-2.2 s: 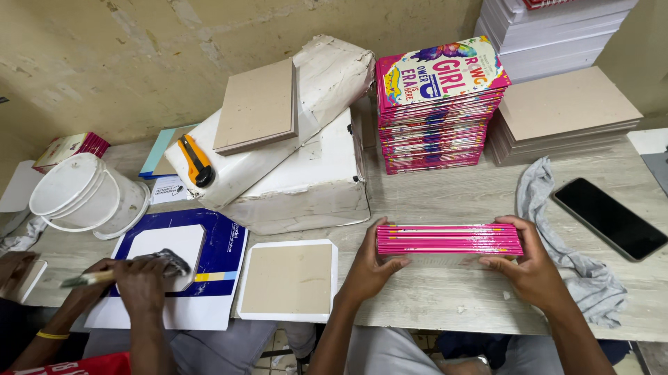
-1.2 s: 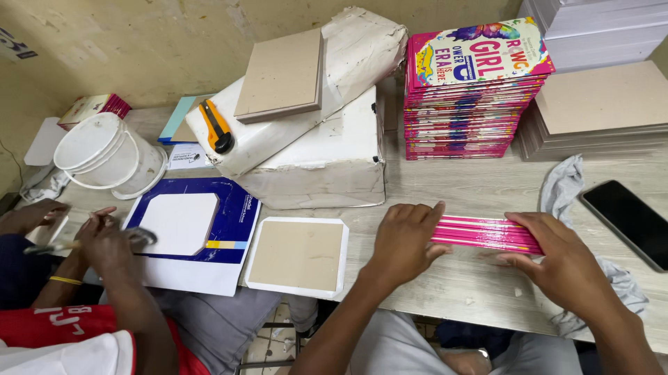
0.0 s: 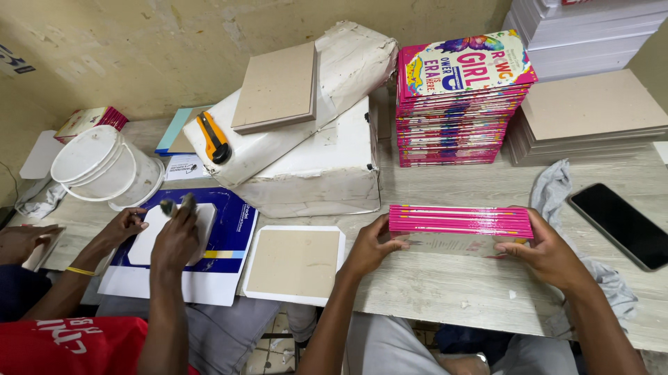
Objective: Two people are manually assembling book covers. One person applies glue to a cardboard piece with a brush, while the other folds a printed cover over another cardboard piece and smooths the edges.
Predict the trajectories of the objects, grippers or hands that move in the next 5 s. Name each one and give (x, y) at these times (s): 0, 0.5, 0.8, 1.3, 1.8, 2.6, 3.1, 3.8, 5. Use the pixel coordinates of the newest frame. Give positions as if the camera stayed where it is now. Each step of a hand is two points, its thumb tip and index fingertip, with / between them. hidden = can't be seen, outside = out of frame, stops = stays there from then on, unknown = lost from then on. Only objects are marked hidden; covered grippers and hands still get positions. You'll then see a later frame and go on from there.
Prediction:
small stack of pink printed covers: (459, 228) (459, 226) (459, 218) (453, 194) (447, 188) stops
cardboard with pink-edged cover paper: (294, 264) (294, 264) (294, 264) (294, 264) (294, 264) (294, 264) (294, 264) (352, 292) (442, 277)
left hand: (409, 245)/(405, 214) (405, 244)/(404, 216) (408, 230)/(407, 206) (409, 190)/(410, 200) (398, 188)/(399, 188) (392, 200)/(384, 197) (285, 295)/(280, 307) (346, 321)/(329, 307) (410, 244)/(412, 233)
right hand: (497, 245)/(499, 219) (493, 256)/(494, 246) (497, 244)/(497, 229) (495, 201)/(493, 205) (495, 200)/(492, 211) (507, 198)/(513, 197) (492, 235)/(500, 233) (407, 282)/(409, 236) (477, 268)/(476, 245)

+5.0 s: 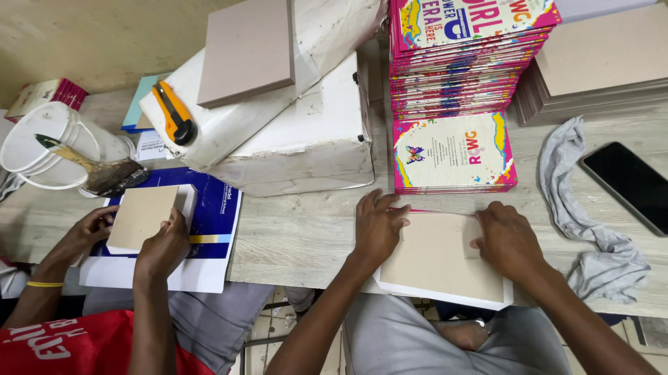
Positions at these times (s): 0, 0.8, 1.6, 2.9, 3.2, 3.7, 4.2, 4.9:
cardboard with pink-edged cover paper: (443, 256) (440, 276) stops
grey cloth rag: (582, 227) (582, 227) (550, 200) (540, 192) (537, 192) (518, 184) (535, 179) (551, 200)
left hand: (407, 222)/(409, 210) (441, 260)/(452, 238) (432, 264)/(442, 242) (439, 269)/(447, 238) (447, 258)/(421, 221) (435, 252)/(418, 231) (430, 249)/(427, 227) (424, 257)/(432, 228)
right hand: (479, 244)/(477, 218) (579, 312)/(580, 299) (523, 268)/(503, 264) (499, 262)/(493, 260) (495, 283)/(497, 259) (427, 233)/(411, 234) (450, 239)/(441, 243) (544, 284)/(531, 282)

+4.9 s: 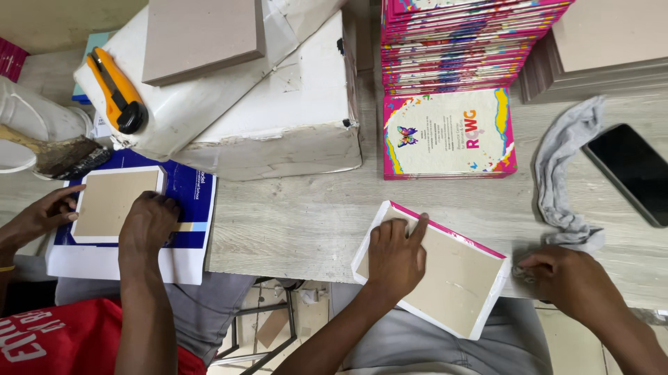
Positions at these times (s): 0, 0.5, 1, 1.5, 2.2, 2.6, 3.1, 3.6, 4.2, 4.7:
cardboard with pink-edged cover paper: (431, 269) (431, 272) (435, 273) (433, 267) (436, 291) (447, 278) (448, 248) (440, 264) (442, 277) (442, 277)
grey cloth rag: (553, 185) (532, 164) (549, 185) (608, 201) (608, 201) (608, 201) (608, 201) (608, 201) (536, 162) (535, 169)
left hand: (415, 246)/(424, 216) (420, 241)/(417, 222) (413, 239)/(410, 225) (406, 311)/(405, 311) (400, 295)/(409, 265) (426, 259)/(417, 250) (409, 209)/(404, 197) (436, 240)/(444, 212) (429, 252)/(438, 230) (430, 253)/(436, 224)
right hand: (536, 272)/(523, 269) (432, 219)/(427, 225) (533, 245)/(520, 244) (557, 219)/(561, 206) (451, 272)/(455, 240) (467, 256)/(466, 243) (482, 233)/(486, 204) (474, 259)/(490, 238) (457, 227)/(449, 231) (472, 238)/(458, 240)

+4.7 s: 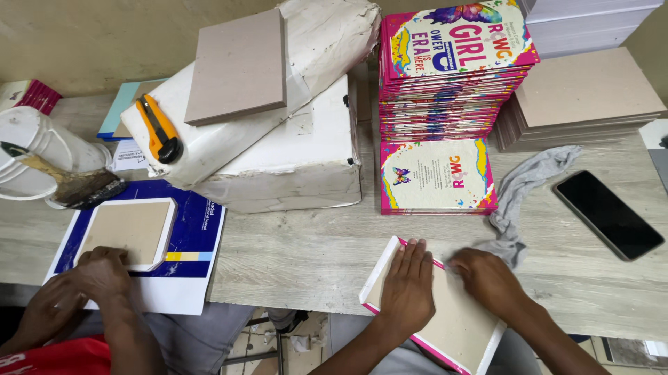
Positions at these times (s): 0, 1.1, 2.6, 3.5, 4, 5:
cardboard with pink-edged cover paper: (436, 305) (435, 304) (434, 300) outside outside outside
grey cloth rag: (510, 203) (538, 214) (571, 229) stops
left hand: (424, 281)/(428, 254) (410, 275)/(416, 267) (394, 306)/(388, 290) (447, 355)/(459, 330) (472, 344)/(471, 344) (387, 311)/(466, 333)
right hand: (462, 269)/(449, 271) (513, 291)/(511, 300) (468, 311)/(457, 328) (473, 341)/(469, 347) (473, 341)/(482, 349) (544, 313)/(570, 349)

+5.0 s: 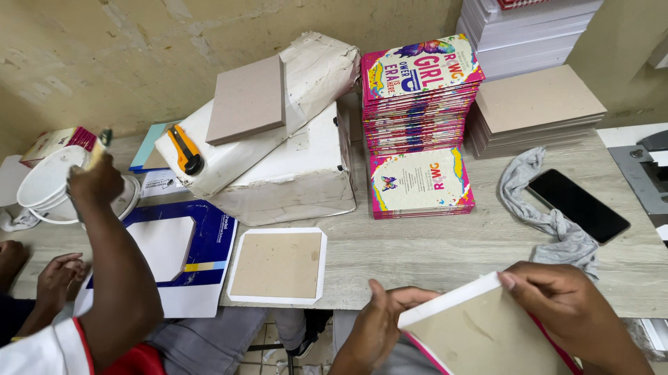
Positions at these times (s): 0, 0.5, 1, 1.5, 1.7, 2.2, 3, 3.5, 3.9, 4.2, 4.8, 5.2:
cardboard with pink-edged cover paper: (488, 339) (448, 307) (419, 308) (412, 341) (396, 354) (416, 327) (422, 312) (444, 291) (442, 307) (436, 296) (420, 279) (403, 287)
grey cloth rag: (543, 219) (543, 219) (543, 219) (543, 219) (543, 219) (543, 219) (543, 219) (543, 219) (543, 219) (543, 219) (543, 219) (514, 205)
left hand: (371, 282)/(441, 300) (398, 283)/(409, 295) (427, 288)/(424, 292) (430, 298)/(429, 296) (427, 299)/(421, 304) (390, 268)/(380, 284) (387, 241)/(374, 265) (419, 257)/(410, 231) (436, 261)/(419, 243) (434, 257)/(428, 236) (423, 245)/(421, 223) (410, 260)/(417, 245)
right hand: (503, 277)/(529, 306) (512, 281)/(483, 262) (433, 289)/(421, 288) (443, 293)/(446, 293) (431, 299)/(437, 299) (459, 282)/(448, 252) (473, 265)/(486, 302) (459, 231)/(453, 228) (439, 266)/(452, 243) (436, 248)/(446, 234) (433, 278)/(433, 267) (491, 257)/(482, 252)

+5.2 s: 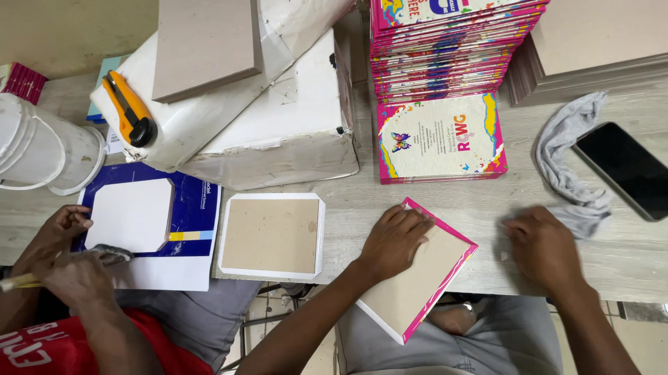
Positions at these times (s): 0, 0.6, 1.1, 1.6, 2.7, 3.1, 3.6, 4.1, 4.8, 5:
cardboard with pink-edged cover paper: (413, 270) (410, 266) (408, 267) (406, 268) (440, 283) (451, 324) (466, 320) (489, 317) (441, 265) (443, 256)
grey cloth rag: (558, 175) (519, 144) (530, 171) (514, 165) outside stops
left hand: (424, 239)/(433, 222) (416, 235)/(423, 236) (411, 235)/(420, 235) (403, 236)/(414, 242) (440, 241)/(437, 238) (471, 286)/(460, 287) (447, 290)/(444, 285) (481, 279)/(441, 314) (334, 223)/(359, 202) (330, 242)/(288, 204)
right hand: (516, 232)/(505, 224) (423, 216)/(424, 216) (480, 245)/(475, 253) (425, 210)/(424, 212) (487, 239)/(475, 240) (487, 280)/(475, 248) (527, 271)/(536, 292) (583, 260)/(551, 255) (537, 299)/(490, 301) (539, 294)/(529, 312)

